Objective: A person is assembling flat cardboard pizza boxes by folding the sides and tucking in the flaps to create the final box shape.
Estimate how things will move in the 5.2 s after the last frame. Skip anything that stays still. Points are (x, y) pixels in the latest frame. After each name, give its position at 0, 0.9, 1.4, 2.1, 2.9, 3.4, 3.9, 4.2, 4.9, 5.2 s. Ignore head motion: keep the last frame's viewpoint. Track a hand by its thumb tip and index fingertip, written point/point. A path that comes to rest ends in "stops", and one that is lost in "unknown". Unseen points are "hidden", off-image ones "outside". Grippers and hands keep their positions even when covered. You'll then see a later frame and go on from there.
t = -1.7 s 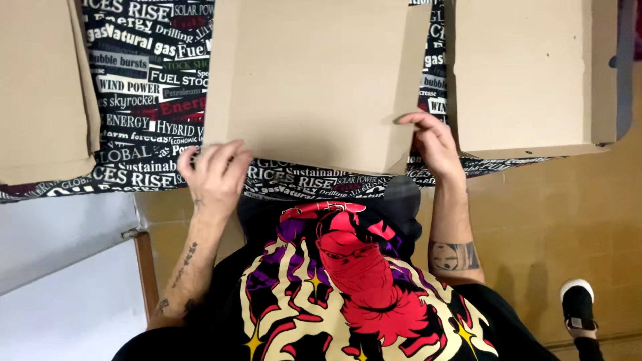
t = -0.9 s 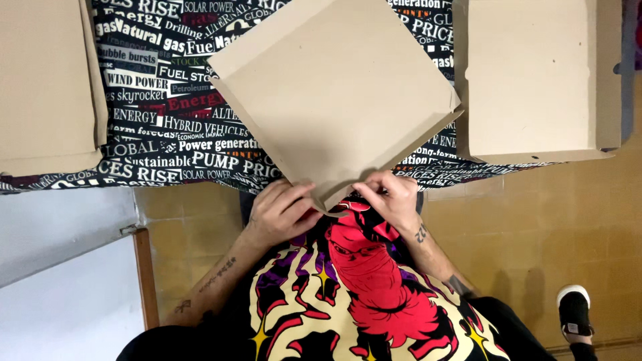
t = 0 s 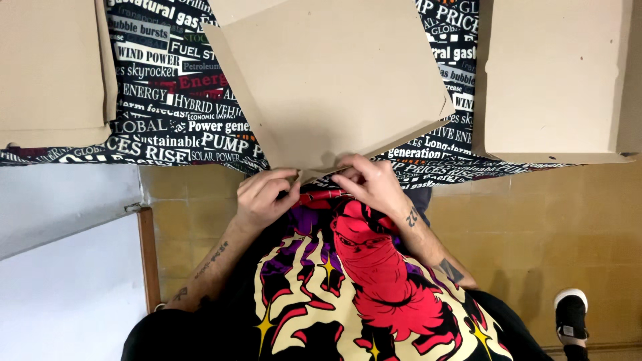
cardboard pizza box base tray: (329, 70) (329, 93) (328, 120) (328, 120) (330, 118) (336, 116) (332, 119) (329, 117) (342, 101) (359, 88)
left hand: (302, 179)/(290, 190) (253, 183)/(245, 180) (233, 198)/(227, 192) (238, 194)/(234, 188) (238, 193)/(233, 188) (241, 191)/(236, 186) (238, 194)/(232, 188) (239, 193)/(233, 189) (270, 182)/(262, 179) (298, 173)/(290, 170)
right hand: (336, 175)/(338, 167) (382, 171)/(376, 145) (435, 49)/(429, 49) (437, 46)/(414, 37) (451, 42)/(426, 37) (456, 46)/(444, 40) (448, 44)/(443, 40) (444, 39)/(424, 44) (495, 84)/(507, 63) (559, 153)/(577, 166)

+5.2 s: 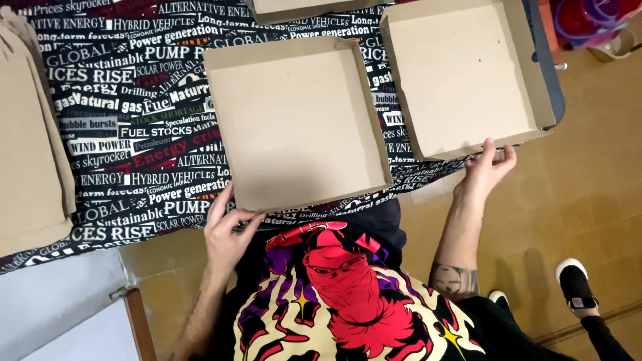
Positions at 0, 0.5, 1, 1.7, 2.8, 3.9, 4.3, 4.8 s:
cardboard pizza box base tray: (296, 125) (309, 115) (313, 111) hidden hidden hidden hidden hidden
cardboard pizza box lid: (463, 76) (478, 75) (470, 72) (325, 105) (326, 99) (346, 127) (348, 122) (343, 123)
left hand: (260, 213)/(251, 213) (272, 202)/(263, 203) (272, 200)/(265, 200) (288, 192)/(259, 174) (293, 197)/(287, 169) (296, 193)/(257, 155) (268, 90)/(252, 85) (268, 85)/(252, 86)
right hand: (489, 138)/(509, 146) (483, 145)/(513, 140) (478, 143)/(524, 133) (334, 176)/(313, 159) (430, 162)/(417, 143) (435, 160)/(443, 150) (443, 156)/(450, 145) (440, 151)/(445, 140)

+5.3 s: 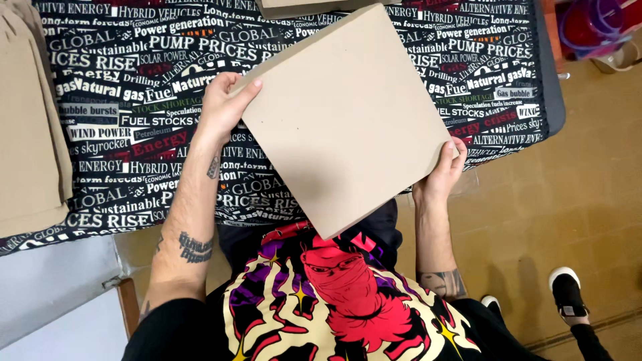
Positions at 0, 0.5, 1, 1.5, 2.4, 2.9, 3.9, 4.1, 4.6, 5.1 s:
cardboard pizza box lid: (347, 122) (348, 130) (346, 132) (356, 126) outside outside outside stops
flat cardboard box blank with corner slits: (28, 122) (28, 122) (28, 122) (28, 122) (28, 122) (28, 122) (28, 122) outside outside outside
left hand: (260, 81)/(247, 82) (250, 125)/(242, 131) (238, 135)/(236, 112) (251, 146)/(247, 116) outside outside (156, 97)/(134, 77) (44, 171)/(10, 169) (29, 193)/(36, 192) (196, 212)/(186, 199)
right hand: (454, 143)/(454, 140) (469, 137)/(462, 134) (466, 132)/(453, 122) (477, 90)/(460, 81) (410, 132)/(418, 120) (420, 130)/(424, 120) (417, 127)/(421, 116) (417, 127)/(423, 117) (424, 129)/(422, 122) (406, 140)/(406, 135)

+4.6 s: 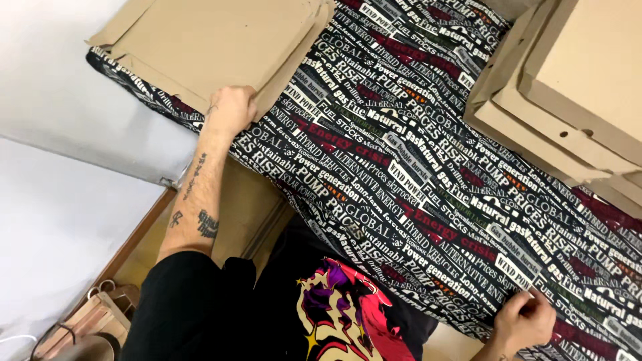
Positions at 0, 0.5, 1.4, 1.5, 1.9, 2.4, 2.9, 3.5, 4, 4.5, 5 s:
flat cardboard box blank with corner slits: (211, 35) (278, 149) (288, 89) (327, 103) (411, 183) (448, 238) (449, 228) (445, 225) (444, 221) (457, 210) (471, 213)
flat cardboard lid blank with round hole: hidden (248, 39) (213, 84) (213, 84) (213, 84) (243, 71) (290, 62) stops
thin cardboard scrap strip: hidden (193, 131) (275, 218) stops
left hand: (250, 102)/(251, 103) (345, 203)/(350, 190) (310, 162)/(318, 154) (332, 189)/(343, 182) (347, 231)/(357, 216) (282, 105)/(290, 88) (344, 103)/(337, 80) (393, 116)/(409, 118) (399, 128)/(407, 124) (381, 118)/(395, 112) (395, 146)/(402, 121)
right hand: (530, 294)/(533, 287) (509, 290)/(512, 286) (387, 217)/(385, 200) (403, 220)/(398, 195) (433, 248)/(443, 241) (491, 303)/(498, 292) (509, 286)/(515, 263) (501, 265)/(503, 244) (377, 275)/(400, 241) (403, 275)/(398, 255) (372, 255)/(387, 244)

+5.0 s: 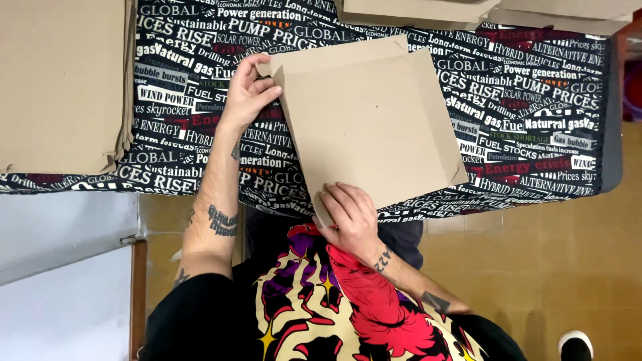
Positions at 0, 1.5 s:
left hand: (280, 90)/(270, 60) (273, 83)/(280, 72)
right hand: (315, 212)/(322, 195) (326, 221)/(323, 200)

